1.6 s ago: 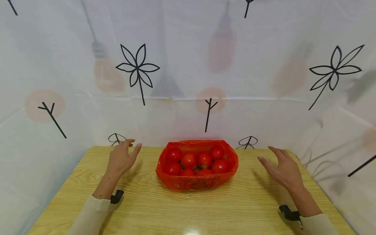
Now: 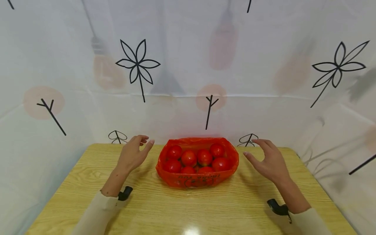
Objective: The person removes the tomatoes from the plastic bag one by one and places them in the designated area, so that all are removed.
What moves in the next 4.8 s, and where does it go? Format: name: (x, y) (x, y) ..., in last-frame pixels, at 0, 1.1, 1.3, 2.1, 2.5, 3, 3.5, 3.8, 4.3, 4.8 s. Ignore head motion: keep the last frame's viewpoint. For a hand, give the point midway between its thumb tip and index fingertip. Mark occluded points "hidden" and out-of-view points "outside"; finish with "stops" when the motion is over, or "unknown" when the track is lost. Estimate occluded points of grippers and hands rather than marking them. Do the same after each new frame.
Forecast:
left hand: (155, 140) (166, 144) (167, 145) (173, 146) (173, 146) (173, 147) (171, 147) stops
right hand: (254, 148) (238, 148) (235, 148) (225, 152) (220, 154) (218, 160) (222, 164) (223, 167) stops

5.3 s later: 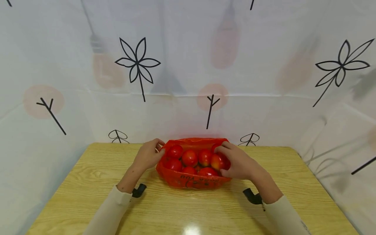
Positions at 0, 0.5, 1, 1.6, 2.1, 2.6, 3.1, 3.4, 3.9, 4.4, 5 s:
red tomato: (220, 162) (225, 155) (233, 149) (239, 146) (244, 144) (246, 144) (247, 146) (247, 148) (247, 150) stops
right hand: (223, 163) (229, 157) (237, 151) (243, 147) (248, 145) (250, 146) (250, 148) (251, 149) (250, 152) stops

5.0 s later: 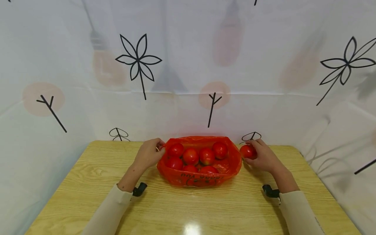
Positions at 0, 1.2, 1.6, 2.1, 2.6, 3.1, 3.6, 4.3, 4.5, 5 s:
right hand: (251, 152) (249, 145) (244, 146) (238, 149) (231, 154) (224, 160) (220, 163) (214, 172) (213, 173) (211, 175)

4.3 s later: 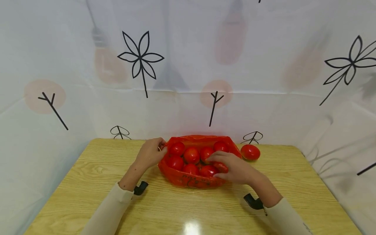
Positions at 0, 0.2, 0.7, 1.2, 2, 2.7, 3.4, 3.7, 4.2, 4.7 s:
red tomato: (209, 171) (209, 171) (209, 173) (209, 173) (211, 170) (215, 163) (222, 158) (224, 156) (230, 153) (238, 152)
right hand: (215, 171) (214, 173) (212, 174) (212, 176) (214, 172) (219, 167) (225, 161) (228, 159) (234, 156) (242, 155)

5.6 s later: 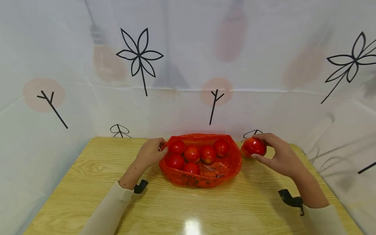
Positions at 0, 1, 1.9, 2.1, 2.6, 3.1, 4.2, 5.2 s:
red tomato: (256, 147) (266, 145) (271, 148) (272, 149) stops
right hand: (259, 148) (271, 146) (275, 149) (276, 150) (276, 150) (274, 151) (269, 144) (250, 146)

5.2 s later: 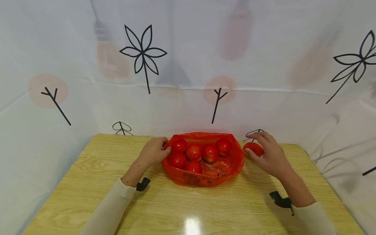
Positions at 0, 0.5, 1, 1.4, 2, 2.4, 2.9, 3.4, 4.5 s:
right hand: (253, 145) (240, 147) (229, 149) (223, 151) (217, 153) (214, 155) (213, 157) (214, 157) (218, 155)

